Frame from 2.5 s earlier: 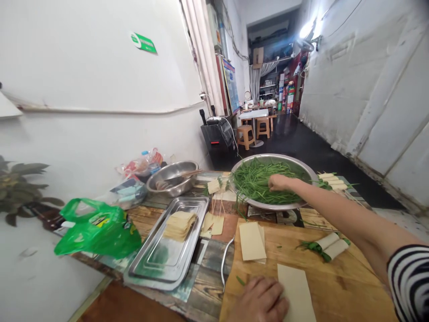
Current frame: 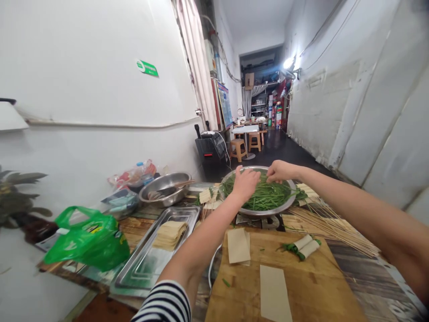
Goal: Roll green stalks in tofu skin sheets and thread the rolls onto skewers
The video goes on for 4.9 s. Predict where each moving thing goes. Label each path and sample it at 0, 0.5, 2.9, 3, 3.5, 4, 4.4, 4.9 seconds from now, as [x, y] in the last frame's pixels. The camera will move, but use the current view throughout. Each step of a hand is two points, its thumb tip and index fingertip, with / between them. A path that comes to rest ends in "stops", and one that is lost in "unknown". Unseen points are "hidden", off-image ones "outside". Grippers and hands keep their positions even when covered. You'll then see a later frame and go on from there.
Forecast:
tofu skin sheet: [275, 294] [275, 294] [275, 294] [275, 294] [275, 294] [274, 286] stops
bunch of green stalks: [266, 178] [264, 176] [275, 287] [277, 279] [276, 303] [275, 303] [276, 303] hidden
left hand: [260, 179]/[263, 179] [263, 174]/[266, 170] [281, 285]/[275, 298] [285, 285]/[281, 290] [270, 305]/[276, 308] outside/[273, 307] [275, 305]/[272, 305] [267, 296]/[274, 300]
right hand: [267, 182]/[273, 183] [259, 174]/[267, 175] [280, 282]/[271, 283] [285, 283]/[276, 283] outside/[277, 311] [284, 320]/[284, 320] [280, 309]/[285, 316] [280, 295]/[279, 306]

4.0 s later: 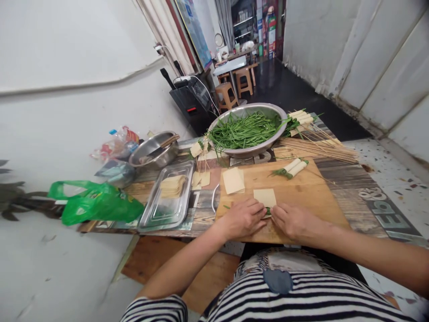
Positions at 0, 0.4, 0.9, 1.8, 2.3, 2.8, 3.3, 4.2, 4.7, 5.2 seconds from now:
tofu skin sheet: [265, 201] [265, 200] [265, 200] [264, 197] [264, 196] [263, 195] [264, 194] [262, 192] [262, 191] [266, 188]
bunch of green stalks: [268, 211] [269, 211] hidden hidden hidden hidden hidden hidden hidden [273, 187]
left hand: [268, 224]/[266, 214] [267, 212]/[266, 213] [261, 208]/[267, 210] [267, 211]/[264, 209] [265, 207]/[263, 211] [262, 209]/[264, 204] [263, 205]/[264, 206] [261, 199]/[261, 198] [262, 195]/[261, 192] [262, 192]/[260, 192]
right hand: [274, 219]/[275, 220] [271, 214]/[275, 217] [271, 206]/[271, 212] [268, 210]/[269, 213] unknown

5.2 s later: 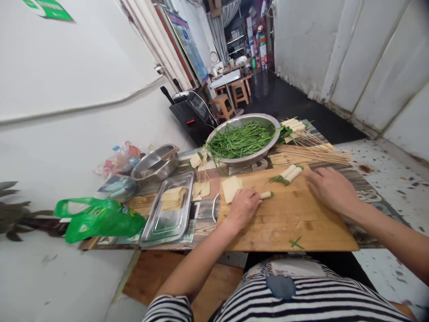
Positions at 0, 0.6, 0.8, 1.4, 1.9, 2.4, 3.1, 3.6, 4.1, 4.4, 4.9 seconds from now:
tofu skin sheet: [263, 196] [265, 194] [265, 193] [264, 193] [264, 194] [262, 194] [286, 176] stops
skewer with tofu skin rolls: [291, 174] [292, 174] [283, 207] [284, 214] [283, 213] [270, 202] [293, 180] stops
tofu skin sheet: hidden hidden hidden hidden hidden hidden [233, 190] [233, 190] [232, 189] [234, 186] [250, 153]
left hand: [261, 199]/[259, 199] [263, 197]/[260, 200] [263, 196]/[259, 200] [263, 197]/[261, 199] [263, 197]/[261, 200] [263, 196]/[262, 203] [296, 186]/[284, 179] [256, 207]/[256, 207] [229, 208]/[231, 199] [232, 207]/[235, 200] [227, 209]/[229, 199]
right hand: [311, 180]/[309, 180] [326, 193]/[319, 186] [322, 222]/[313, 218] [311, 226]/[306, 227] [308, 224]/[307, 230] [294, 208]/[292, 215] [316, 184]/[311, 187] [257, 191]/[257, 195] [236, 195]/[240, 199] [238, 193]/[241, 195] [248, 154]/[250, 160]

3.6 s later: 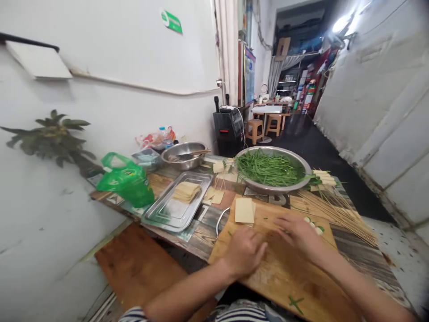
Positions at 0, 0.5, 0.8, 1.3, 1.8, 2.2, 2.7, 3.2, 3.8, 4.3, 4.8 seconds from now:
tofu skin sheet: [244, 210] [244, 209] [245, 207] [279, 186] [268, 241] stops
bunch of green stalks: hidden hidden hidden hidden hidden hidden hidden hidden [284, 154] [273, 154] [281, 160]
left hand: [265, 241]/[263, 240] [234, 227]/[239, 218] [237, 227]/[242, 222] [233, 226]/[238, 218] [268, 284]/[270, 261] [262, 270]/[263, 262] [265, 268]/[265, 259] [268, 171]/[273, 164] [273, 154]/[272, 159] [273, 142]/[274, 147] [284, 157]/[283, 162]
right hand: [272, 225]/[269, 228] [246, 218]/[247, 223] [248, 216]/[248, 220] [279, 186]/[277, 192] [285, 204]/[281, 204] [279, 177]/[276, 174] unknown

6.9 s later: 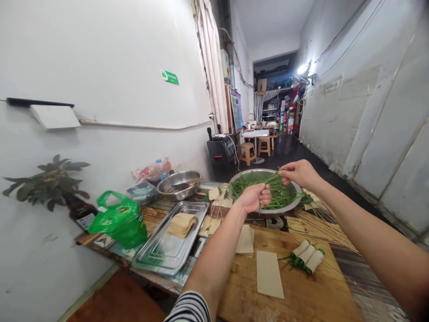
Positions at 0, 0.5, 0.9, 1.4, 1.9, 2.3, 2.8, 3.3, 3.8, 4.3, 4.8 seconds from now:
tofu skin sheet: [269, 274] [269, 274] [269, 274] [269, 274] [269, 274] [269, 274] [268, 266] [268, 266] [268, 261] stops
bunch of green stalks: [271, 180] [266, 192] [268, 228] [266, 266] [270, 278] [271, 281] [270, 281] [270, 283] hidden hidden hidden
left hand: [267, 182]/[268, 187] [268, 183]/[267, 187] [274, 223]/[271, 230] [279, 264]/[281, 273] [273, 279]/[280, 280] [269, 283]/[274, 290] [268, 284]/[266, 291] [269, 287]/[267, 289] [262, 277]/[271, 279] [271, 283]/[272, 279] [272, 279]/[271, 282]
right hand: [277, 173]/[277, 174] [268, 210]/[257, 203] [269, 238]/[265, 218] [273, 264]/[268, 260] [277, 282]/[273, 285] [277, 285]/[273, 292] [277, 298]/[273, 294] [274, 290]/[276, 293] [273, 277]/[270, 286] [271, 276]/[274, 290] [281, 286]/[272, 282]

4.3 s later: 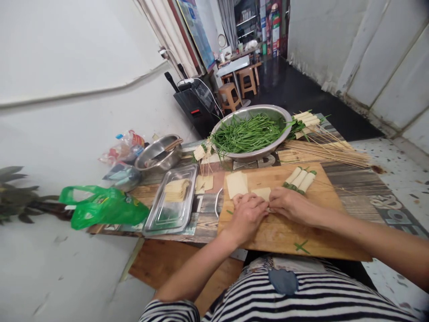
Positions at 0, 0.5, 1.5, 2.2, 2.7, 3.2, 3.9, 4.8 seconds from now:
left hand: [269, 212]/[269, 208] [270, 208]/[269, 210] [266, 211]/[265, 211] [264, 208]/[264, 212] [264, 205]/[263, 210] [264, 207]/[263, 205] [262, 201]/[261, 203] [260, 190]/[258, 190]
right hand: [268, 207]/[272, 215] [277, 213]/[269, 210] [272, 211]/[273, 213] [269, 210]/[273, 212] [264, 199]/[269, 205] [266, 203]/[271, 205] unknown

